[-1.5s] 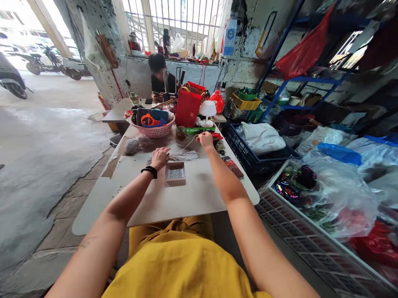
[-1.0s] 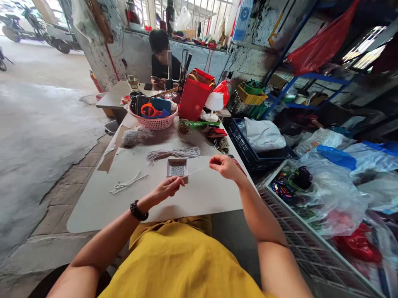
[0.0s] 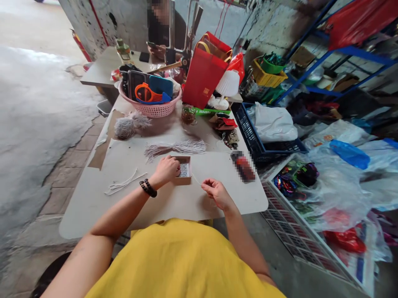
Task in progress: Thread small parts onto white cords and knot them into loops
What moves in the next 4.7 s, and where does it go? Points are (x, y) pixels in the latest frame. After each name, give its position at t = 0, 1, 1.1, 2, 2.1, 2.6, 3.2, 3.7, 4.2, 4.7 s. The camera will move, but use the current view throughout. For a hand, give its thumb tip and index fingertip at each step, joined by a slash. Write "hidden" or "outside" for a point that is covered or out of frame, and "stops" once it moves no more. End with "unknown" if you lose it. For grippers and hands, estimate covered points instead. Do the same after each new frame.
white cord: (200, 185) (199, 186) (199, 186) (194, 183) (194, 183) (194, 183) (196, 175) (183, 179) (181, 181) (179, 188)
left hand: (178, 169)/(178, 171) (178, 170)/(178, 169) (179, 171)/(179, 170) (178, 170)/(181, 171) (177, 169)/(179, 170) (178, 169)/(180, 170) (158, 159)/(156, 164) (180, 174)/(182, 175) (179, 176)/(181, 176) (182, 182)/(180, 185)
right hand: (200, 186)/(203, 186) (184, 178)/(185, 181) (184, 177)/(184, 179) (181, 176)/(181, 178) (179, 177)/(180, 179) (181, 176)/(182, 177) (232, 171)/(231, 181) (187, 177)/(185, 175) (181, 182)/(181, 182) (184, 182)/(179, 178)

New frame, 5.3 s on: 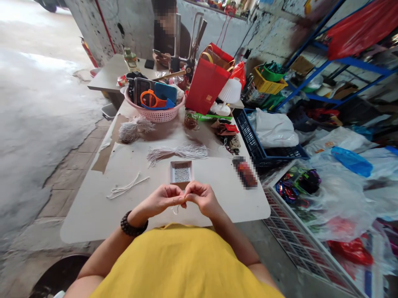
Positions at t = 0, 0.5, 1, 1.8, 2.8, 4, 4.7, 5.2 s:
white cord: (178, 207) (183, 188) (183, 190) (180, 189) (178, 195) (182, 186) stops
left hand: (187, 198)/(184, 202) (186, 188)/(183, 191) (184, 190)/(183, 196) (184, 186)/(182, 192) (184, 185)/(184, 190) (183, 186)/(184, 188) (186, 184)/(183, 188) (186, 188)/(185, 187)
right hand: (184, 196)/(187, 198) (186, 189)/(184, 181) (186, 188)/(184, 190) (187, 189)/(179, 186) (188, 189)/(181, 187) (187, 184)/(182, 184) (186, 187)/(184, 186) (186, 187)/(183, 188)

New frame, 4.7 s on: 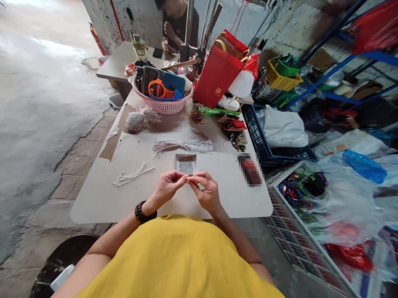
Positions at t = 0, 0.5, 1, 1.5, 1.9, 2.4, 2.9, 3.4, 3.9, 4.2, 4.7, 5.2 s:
white cord: (187, 179) (188, 180) (189, 180) (192, 180) (192, 181) (191, 178) (190, 178) (191, 178) (187, 190) (181, 204) (146, 172) hidden
white cord: hidden hidden hidden hidden hidden hidden hidden hidden hidden hidden (179, 146) (175, 130)
left hand: (190, 178)/(187, 181) (190, 181)/(189, 180) (192, 176)/(191, 183) (195, 178)/(190, 182) (195, 177)/(190, 183) (193, 176)/(187, 181) (192, 179)/(186, 182) (192, 179)/(187, 182) (188, 189)/(185, 194) (180, 201)/(179, 209) (147, 175)/(146, 174) (180, 166)/(180, 166)
right hand: (190, 180)/(188, 179) (191, 180)/(188, 181) (193, 178)/(194, 179) (195, 178)/(197, 178) (196, 179)/(197, 180) (195, 182)/(195, 170) (195, 179)/(192, 178) (197, 178)/(193, 178) (188, 190)/(187, 192) (183, 204)/(185, 208) (178, 142)/(177, 143) (175, 121)/(175, 119)

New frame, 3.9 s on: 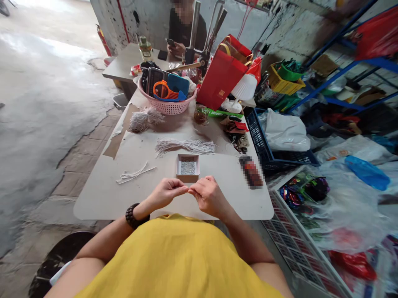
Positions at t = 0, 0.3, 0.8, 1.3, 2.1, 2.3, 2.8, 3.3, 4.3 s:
white cord: (188, 190) (183, 204) (148, 170) hidden hidden hidden hidden hidden hidden
white cord: hidden hidden (181, 146) (178, 130) (208, 159) (207, 170) (197, 167) (192, 165) (204, 171)
left hand: (189, 188)/(187, 194) (181, 200)/(180, 208) (149, 174)/(148, 173) (182, 166)/(181, 166) (187, 165)/(186, 167) (191, 159)/(189, 161) (191, 161)/(186, 157) (192, 164)/(186, 156) (168, 150)/(168, 153)
right hand: (189, 190)/(189, 192) (184, 203)/(186, 207) (180, 142)/(179, 144) (178, 122)/(178, 120) (208, 158)/(209, 160) (205, 164)/(204, 167) (198, 171)/(198, 173) (194, 167)/(192, 166) (231, 170)/(232, 177)

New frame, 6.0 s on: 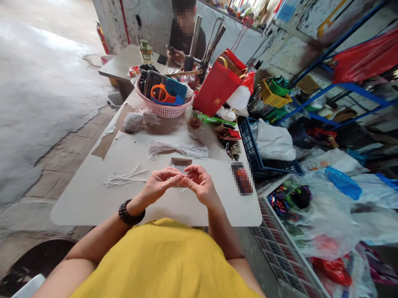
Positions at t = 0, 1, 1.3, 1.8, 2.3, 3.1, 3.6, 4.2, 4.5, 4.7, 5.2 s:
white cord: (183, 180) (176, 196) (178, 190) (183, 181) (179, 185) (178, 184) (178, 182) (178, 187) (181, 183) (183, 181) (186, 177)
left hand: (183, 177)/(184, 179) (182, 190)/(179, 192) (182, 186)/(180, 191) (185, 181)/(183, 184) (181, 185)/(181, 188) (183, 180)/(178, 190) (183, 179)/(179, 189) (184, 179)/(183, 185) (185, 175)/(182, 179) (184, 174)/(183, 179) (183, 178)/(184, 180)
right hand: (184, 178)/(185, 172) (182, 184)/(179, 185) (183, 181)/(181, 184) (188, 178)/(186, 178) (182, 184)/(179, 183) (186, 188)/(175, 183) (188, 185)/(177, 180) (186, 183)/(180, 180) (185, 179)/(184, 180) (186, 179)/(184, 179) (188, 177)/(186, 177)

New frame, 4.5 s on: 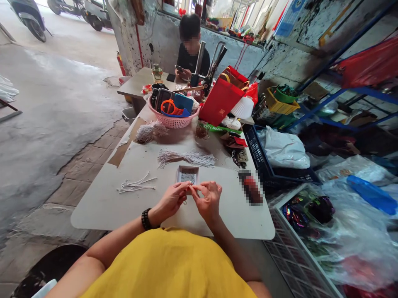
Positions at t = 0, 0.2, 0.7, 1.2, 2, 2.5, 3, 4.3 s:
left hand: (192, 182)/(189, 186) (191, 182)/(190, 186) (191, 186)/(191, 187) (193, 193)/(191, 195) (192, 190)/(189, 191) (191, 192)/(190, 191) (192, 187)/(187, 192) (188, 193)/(184, 199)
right hand: (192, 186)/(192, 188) (194, 186)/(191, 187) (195, 185)/(193, 185) (191, 189)/(189, 189) (192, 189)/(189, 188) (191, 189)/(190, 190) (192, 189)/(192, 189) (192, 195)/(190, 196)

